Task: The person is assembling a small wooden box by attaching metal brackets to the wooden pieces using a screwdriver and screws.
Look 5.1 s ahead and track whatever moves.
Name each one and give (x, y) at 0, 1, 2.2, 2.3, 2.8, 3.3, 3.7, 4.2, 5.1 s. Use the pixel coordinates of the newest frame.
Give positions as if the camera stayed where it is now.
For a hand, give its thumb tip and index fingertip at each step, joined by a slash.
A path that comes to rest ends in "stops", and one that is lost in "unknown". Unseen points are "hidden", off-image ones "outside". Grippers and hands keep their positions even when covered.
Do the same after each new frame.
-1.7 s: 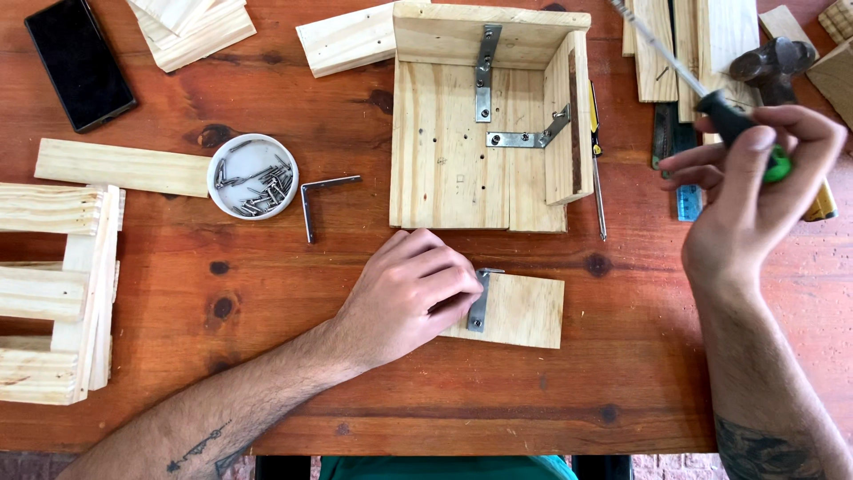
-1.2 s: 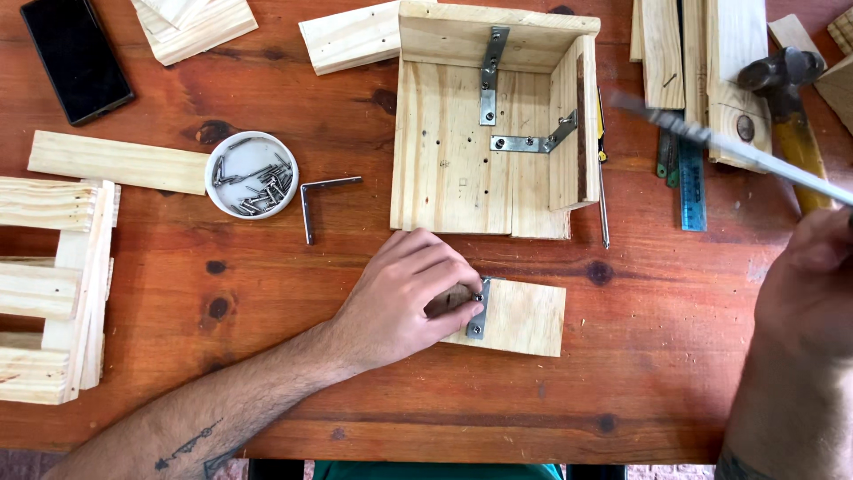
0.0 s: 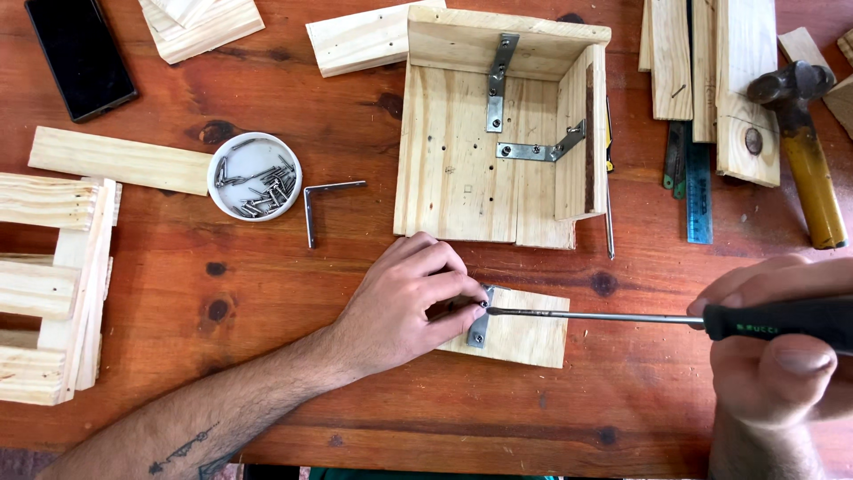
screwdriver with black and green handle: (713, 321) (626, 336) (609, 337) (617, 328) (609, 338) (602, 341) (590, 347) (577, 360) (579, 370)
right hand: (819, 350)/(770, 342) (711, 385)/(717, 300) (719, 407)/(712, 362) (697, 399)/(737, 329) (680, 393)/(752, 351) (654, 398)/(721, 368) (688, 393)/(685, 377) (674, 396)/(649, 362) (661, 442)/(643, 364)

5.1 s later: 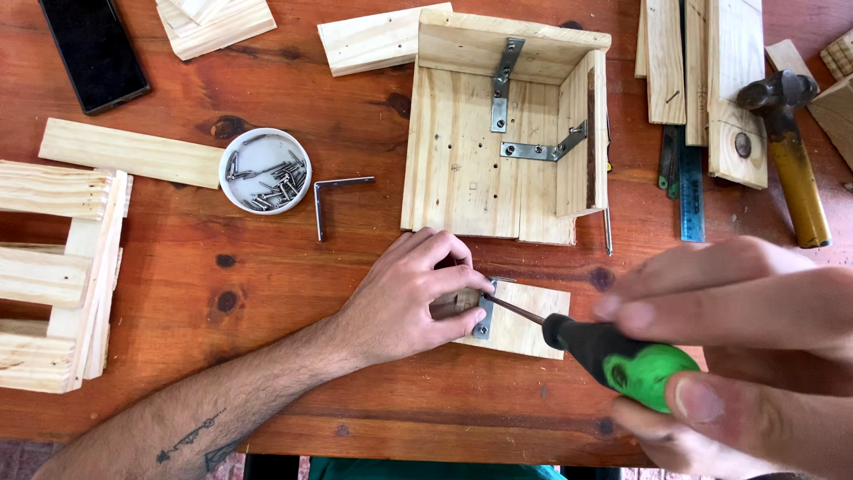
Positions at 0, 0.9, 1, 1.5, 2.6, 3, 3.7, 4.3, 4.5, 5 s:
screwdriver with black and green handle: (593, 347) (579, 344) (570, 355) (590, 345) (587, 351) (592, 354) (591, 329) (585, 343) stops
right hand: (670, 411)/(653, 338) (656, 400)/(625, 345) (645, 395)/(615, 362) (652, 415)/(620, 310) (615, 427)/(643, 344) (616, 433)/(662, 347) (617, 370)/(645, 332) (597, 393)/(660, 371) (638, 375)/(661, 371) (629, 394)/(654, 377)

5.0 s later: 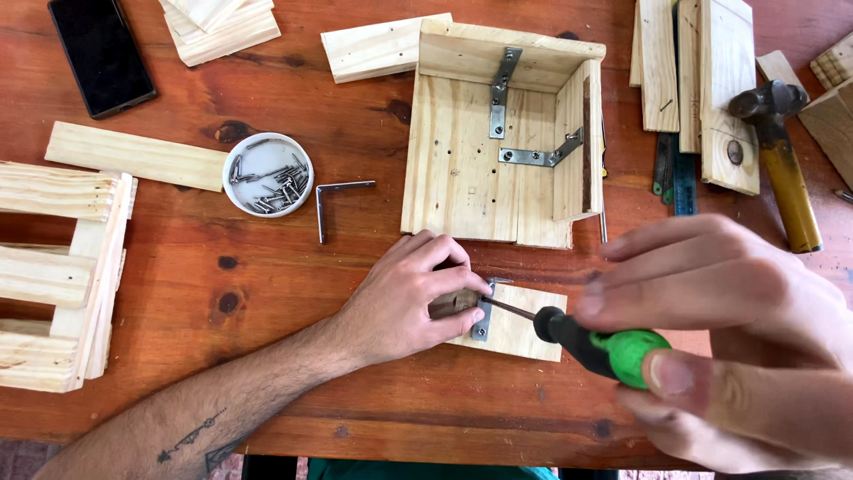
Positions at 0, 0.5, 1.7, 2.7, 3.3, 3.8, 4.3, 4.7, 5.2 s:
screwdriver with black and green handle: (581, 337) (582, 325) (571, 324) (584, 325) (566, 334) (572, 323) (591, 324) (576, 316) (569, 317)
right hand: (623, 389)/(646, 370) (610, 371)/(658, 343) (661, 365)/(652, 343) (597, 364)/(661, 321) (625, 363)/(616, 339) (587, 368)/(653, 328) (619, 366)/(681, 315) (616, 361)/(644, 320) (624, 355)/(637, 312)

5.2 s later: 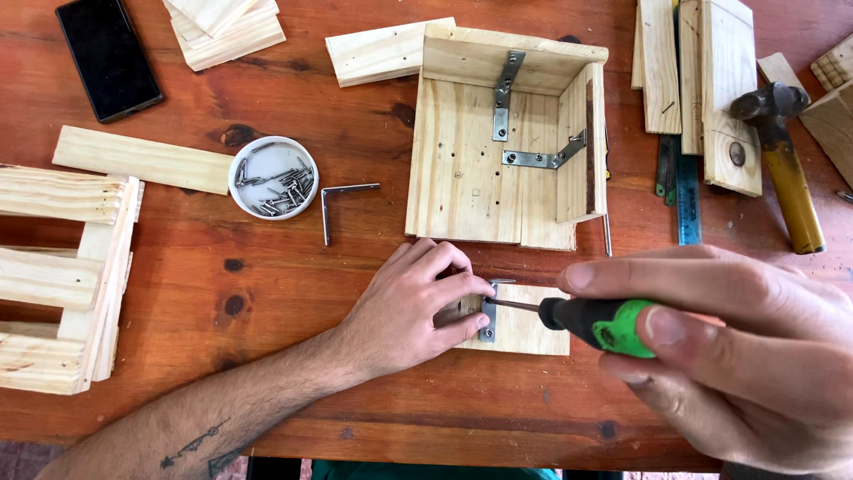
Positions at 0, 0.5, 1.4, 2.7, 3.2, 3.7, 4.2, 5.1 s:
screwdriver with black and green handle: (576, 317) (589, 311) (590, 315) (631, 354) (756, 139) (637, 167) (630, 165) (630, 165)
wooden board with metal bracket: (504, 319) (503, 317) (504, 318) (502, 319) (501, 321) (495, 319) (504, 293) (493, 254)
left hand: (488, 321)/(488, 292) (485, 316)/(486, 291) (479, 311)/(486, 292) (476, 313)/(483, 295) (475, 325)/(474, 297) (463, 361)/(482, 269) (471, 343)/(482, 250) (458, 293)/(444, 233)
right hand: (631, 355)/(644, 312) (588, 339)/(654, 289) (630, 371)/(662, 294) (664, 423)/(737, 348) (751, 174)/(841, 185) (629, 202)/(644, 182) (687, 204)/(683, 212) (561, 265)/(561, 257)

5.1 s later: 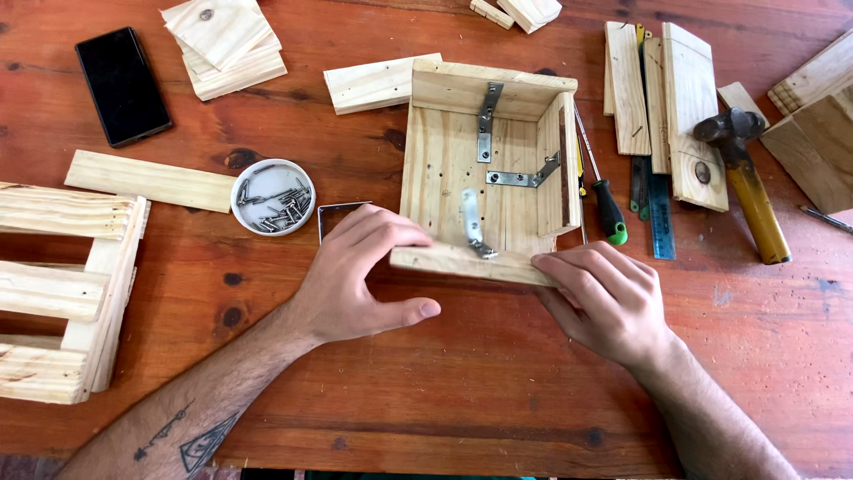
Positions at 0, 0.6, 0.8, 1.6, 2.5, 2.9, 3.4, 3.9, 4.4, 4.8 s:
wooden board with metal bracket: (477, 265) (484, 240) (486, 232) (589, 238) (577, 267) stops
partly assembled wooden box: (486, 160) (486, 160) (486, 160) (510, 199) (491, 258) stops
left hand: (445, 301)/(431, 246) (396, 238)/(418, 204) (389, 195)/(403, 154) (428, 208)/(428, 163) (500, 362)/(526, 344) (521, 374)/(528, 300) (522, 373)/(529, 300) (529, 382)/(530, 301) (523, 376)/(532, 296) (521, 375)/(531, 296)
right hand: (541, 275)/(540, 267) (551, 246)/(555, 227) (562, 239)/(559, 219) (632, 210)/(636, 164) (598, 236)/(598, 188) (598, 237)/(590, 184) stops

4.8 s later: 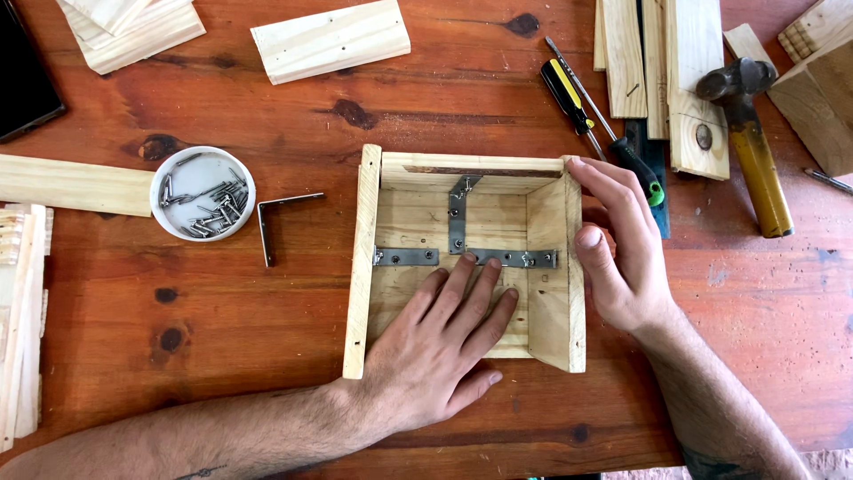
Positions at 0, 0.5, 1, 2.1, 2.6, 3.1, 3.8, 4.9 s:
left hand: (502, 375)/(511, 291) (501, 373)/(511, 293) (499, 372)/(511, 294) (171, 151)/(171, 151) (211, 214)/(202, 208) (194, 173)/(181, 174) (475, 265)/(488, 257) (483, 238)/(502, 253)
right hand: (591, 238)/(574, 165) (589, 237)/(574, 165) (590, 238)/(574, 164) (618, 240)/(596, 166) (619, 242)/(598, 169) (619, 244)/(596, 172) (627, 246)/(598, 174) (682, 205)/(657, 142)

